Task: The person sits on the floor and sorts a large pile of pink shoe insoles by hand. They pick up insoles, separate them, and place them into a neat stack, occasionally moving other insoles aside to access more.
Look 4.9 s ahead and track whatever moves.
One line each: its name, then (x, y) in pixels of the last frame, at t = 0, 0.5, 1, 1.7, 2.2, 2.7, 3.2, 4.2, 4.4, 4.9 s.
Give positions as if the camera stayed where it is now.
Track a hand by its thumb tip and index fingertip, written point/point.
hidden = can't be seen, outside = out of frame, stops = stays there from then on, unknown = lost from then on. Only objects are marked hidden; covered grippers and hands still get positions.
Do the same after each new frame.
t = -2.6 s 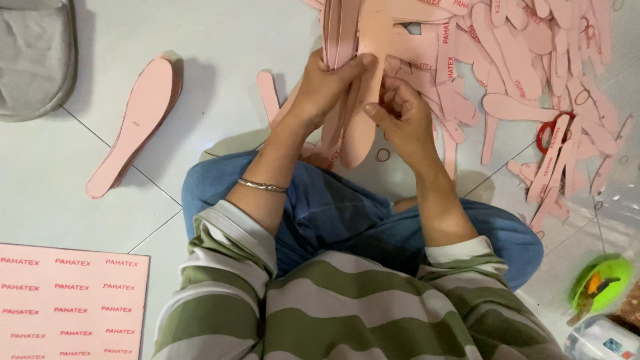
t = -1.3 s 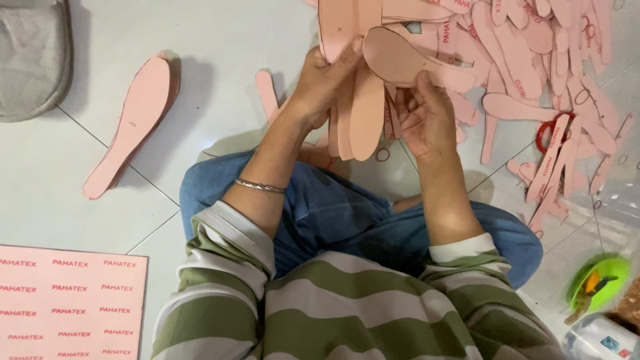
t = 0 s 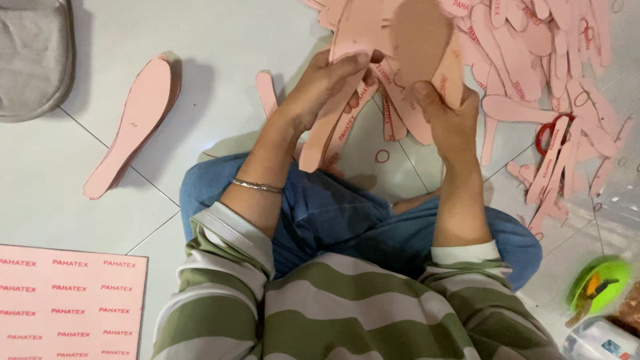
stack of pink insoles: (345, 70) (355, 55) (357, 58) (358, 68) (440, 88) (383, 78) (310, 72) (284, 70) stops
pink insole: (425, 45) (426, 80) (436, 78) (437, 83) hidden hidden hidden hidden hidden hidden
small bunch of pink insoles: hidden hidden hidden hidden hidden hidden (443, 79) (449, 76) (447, 71) (388, 66)
left hand: (364, 65)/(373, 66) (377, 75)/(369, 71) (360, 65)/(379, 55) (354, 55)/(378, 50) (300, 13)/(313, 22) (398, 94)/(399, 53) (293, 25)/(305, 39) (263, 20)/(270, 39) stops
right hand: (415, 85)/(416, 88) (425, 90)/(419, 67) (440, 76)/(445, 53) (452, 73)/(443, 51) (463, 76)/(454, 54) (386, 97)/(408, 62) (350, 126)/(348, 122) (449, 116)/(468, 111) (461, 97)/(470, 95) (424, 103)/(426, 93)

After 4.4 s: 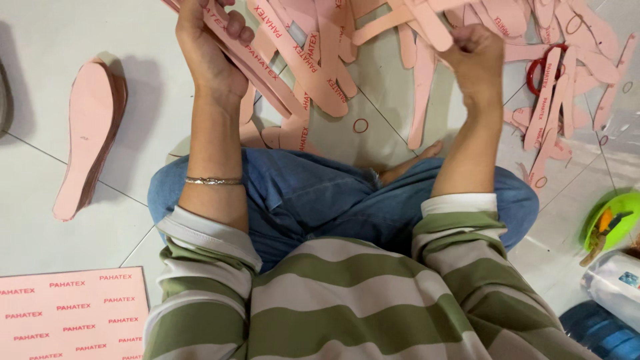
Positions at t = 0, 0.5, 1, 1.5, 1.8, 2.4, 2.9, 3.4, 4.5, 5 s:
stack of pink insoles: (235, 45) (235, 48) (228, 46) (224, 42) (224, 44) (224, 36) (220, 33) (221, 37) (227, 42) (230, 43)
small bunch of pink insoles: (415, 15) (345, 21) (345, 21) (345, 21) (345, 21) outside (392, 29) (355, 33) hidden hidden
pink insole: hidden hidden hidden outside (316, 73) (300, 131) stops
pink insole: hidden hidden hidden hidden hidden hidden hidden hidden (373, 3) (398, 19)
left hand: outside/(211, 9) outside/(211, 11) outside outside outside outside outside outside outside outside
right hand: (438, 43)/(447, 39) (397, 57)/(400, 45) (394, 63)/(414, 42) (485, 30)/(497, 24) (387, 47)/(397, 18) outside (408, 3)/outside (357, 82)/(379, 37) (399, 32)/(399, 22) (411, 21)/(405, 11)

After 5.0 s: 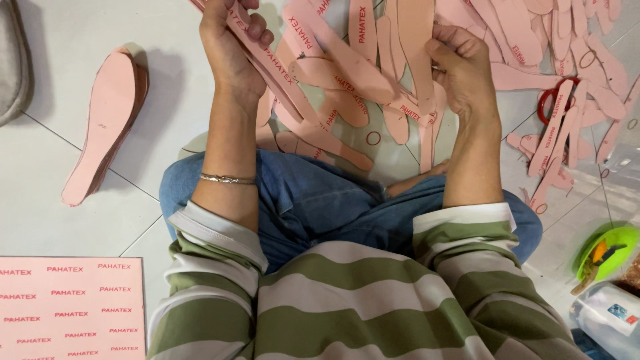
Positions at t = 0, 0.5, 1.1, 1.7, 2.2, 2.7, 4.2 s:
stack of pink insoles: (255, 48) (259, 54) (282, 58) (317, 26) (320, 28) (316, 31) (235, 26)
pink insole: (418, 40) (417, 53) (375, 55) (366, 33) (365, 22) (359, 26) (268, 53)
left hand: outside/(237, 3) outside/(231, 15) (294, 22)/(294, 16) (357, 53)/(349, 15) (358, 59)/(351, 23) (355, 52)/(351, 24) outside
right hand: (430, 43)/(425, 33) (430, 45)/(423, 27) (410, 59)/(400, 46) (364, 58)/(398, 6) (364, 60)/(387, 12) (360, 63)/(379, 16) (358, 99)/(373, 59)

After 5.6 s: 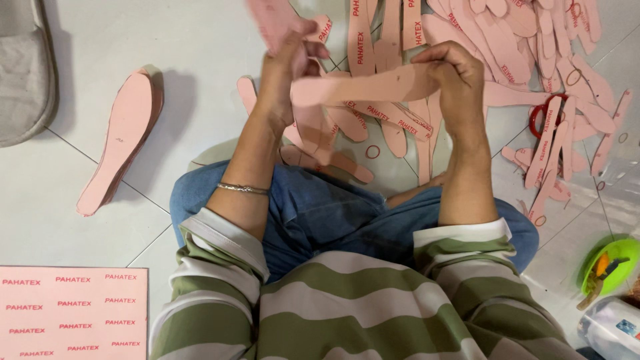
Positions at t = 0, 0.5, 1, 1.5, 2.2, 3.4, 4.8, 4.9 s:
stack of pink insoles: (290, 50) (299, 41) (295, 43) (293, 49) (250, 51) (253, 56) (268, 54) (266, 56)
pink insole: (370, 87) (349, 50) (347, 41) (335, 48) (414, 61) hidden hidden hidden
pink insole: hidden hidden hidden hidden hidden hidden (363, 75) (355, 63)
left hand: (313, 32)/(326, 40) (343, 55)/(331, 25) (338, 50)/(324, 20) (326, 50)/(317, 36) (267, 24)/(250, 28) (267, 24)/(251, 33) (297, 40)/(286, 35) (294, 38)/(283, 34)
right hand: (430, 66)/(414, 59) (363, 83)/(397, 42) (350, 90)/(354, 75) (351, 93)/(347, 78) (408, 74)/(409, 71) (399, 72)/(390, 63) (386, 84)/(385, 54) (393, 80)/(394, 53)

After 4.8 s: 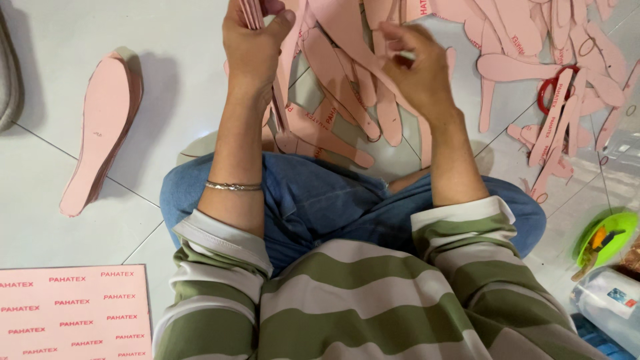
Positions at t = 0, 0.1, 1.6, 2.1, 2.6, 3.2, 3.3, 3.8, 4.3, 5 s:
stack of pink insoles: (256, 30) (254, 32) (235, 13) (237, 9) (235, 7) (219, 2) (221, 2) (236, 13) (261, 11) outside
pink insole: (362, 52) (353, 39) (353, 39) (353, 39) (353, 39) hidden hidden hidden hidden hidden
bunch of pink insoles: hidden hidden outside outside outside (334, 25) (334, 25) (334, 25) (334, 25) hidden
bunch of pink insoles: hidden hidden hidden hidden hidden hidden hidden outside (565, 31) (376, 89)
left hand: (288, 13)/(275, 8) (284, 11)/(272, 6) (272, 16)/outside (274, 17)/outside (271, 15)/outside (256, 5)/outside (261, 7)/outside (271, 12)/outside (288, 8)/outside outside
right hand: (387, 61)/(386, 27) (394, 56)/(395, 25) outside unknown

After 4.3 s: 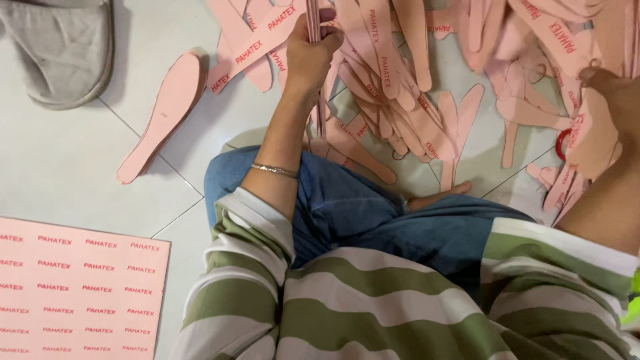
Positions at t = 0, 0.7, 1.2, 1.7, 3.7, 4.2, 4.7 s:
stack of pink insoles: (315, 35) (248, 7) (294, 9) (363, 12) (252, 5) (270, 2) (118, 14)
bunch of pink insoles: (585, 80) (407, 111) stops
left hand: (339, 35)/(332, 15) outside unknown
right hand: (566, 79)/(608, 63) (424, 111)/(446, 77) (433, 110)/(441, 88) (427, 110)/(446, 74) unknown

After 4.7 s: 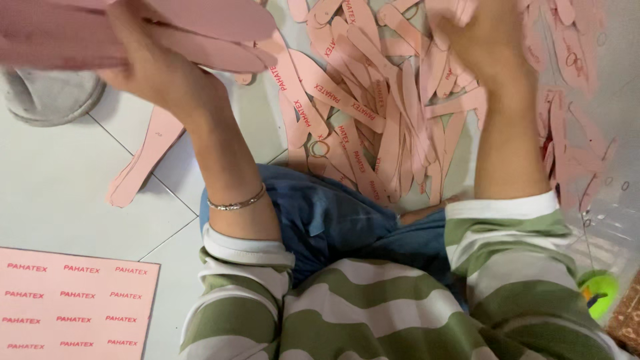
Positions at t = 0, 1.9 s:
right hand: (407, 47)/(423, 6) (352, 175)/(357, 146)

